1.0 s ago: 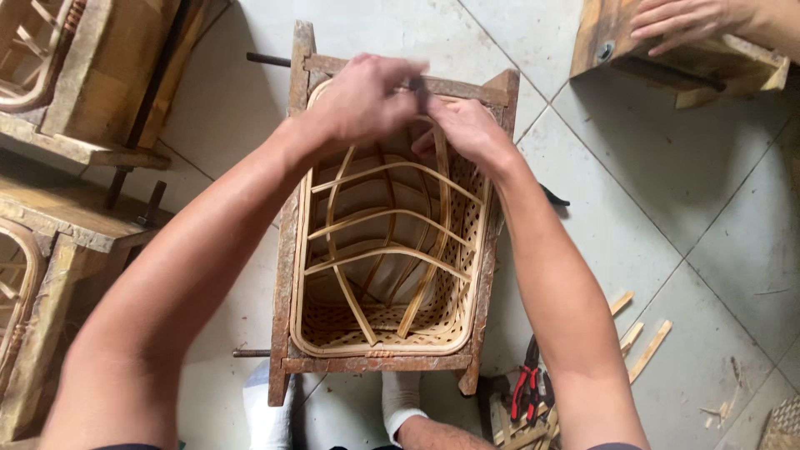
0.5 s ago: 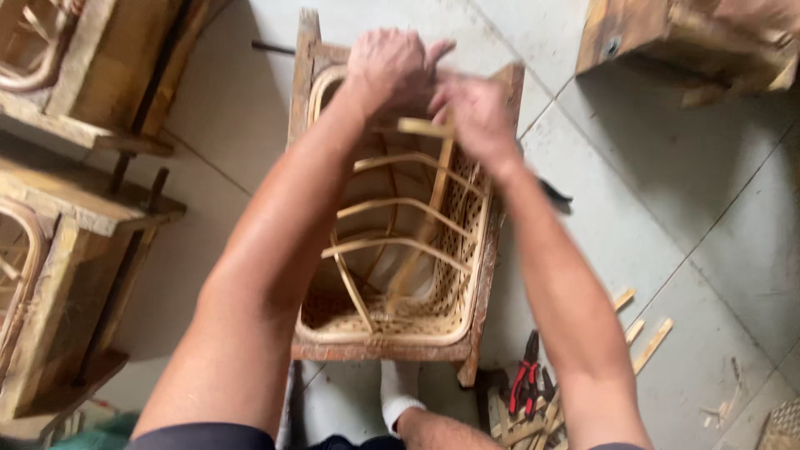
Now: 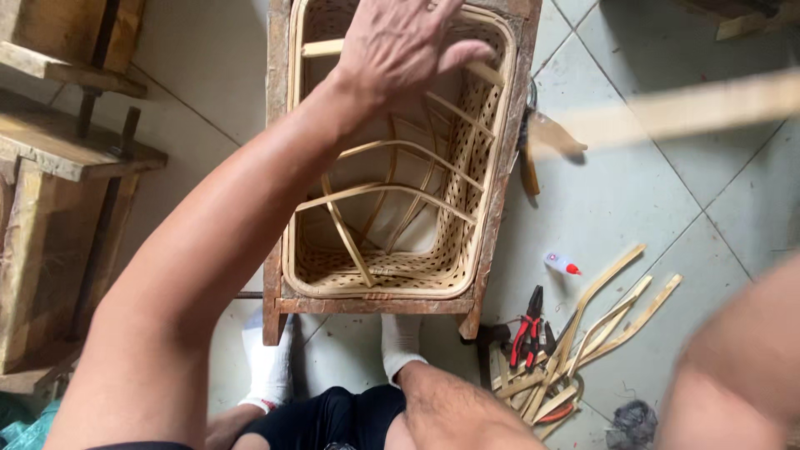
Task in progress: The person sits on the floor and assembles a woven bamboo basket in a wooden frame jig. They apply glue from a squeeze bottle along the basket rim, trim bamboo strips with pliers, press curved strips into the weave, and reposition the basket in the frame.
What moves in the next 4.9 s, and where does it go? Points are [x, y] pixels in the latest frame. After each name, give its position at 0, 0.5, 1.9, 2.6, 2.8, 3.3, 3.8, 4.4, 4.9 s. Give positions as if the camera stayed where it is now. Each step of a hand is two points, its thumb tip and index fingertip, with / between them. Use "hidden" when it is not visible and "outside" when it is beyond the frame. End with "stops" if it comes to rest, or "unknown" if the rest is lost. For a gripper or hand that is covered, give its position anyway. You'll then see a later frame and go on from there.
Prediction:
long curved bamboo strip: [488, 161] [531, 201] [493, 194] [513, 161] [514, 169] stops

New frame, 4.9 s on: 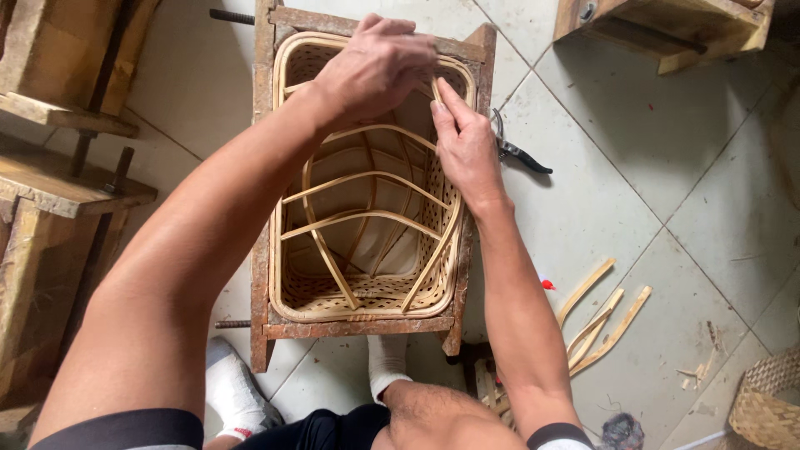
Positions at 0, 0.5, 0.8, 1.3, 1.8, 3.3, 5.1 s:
reddish wooden jig with woven basket: [370, 181] [370, 181] [370, 181] [369, 191] [349, 144] [307, 195] [307, 195]
long curved bamboo strip: [459, 200] [422, 187] stops
yellowish wooden jig with woven basket: [44, 262] [44, 262] [44, 262] [44, 262] [44, 262] outside outside
left hand: [429, 61]/[445, 39] [220, 102]/[224, 60] [242, 325]/[243, 280] [287, 295]/[285, 260] [273, 237]/[266, 204] outside outside
right hand: [432, 97]/[439, 70] [509, 161]/[526, 129] [466, 331]/[478, 294] [449, 326]/[464, 295] [443, 286]/[456, 258] [229, 136]/[208, 97] [475, 165]/[491, 108]

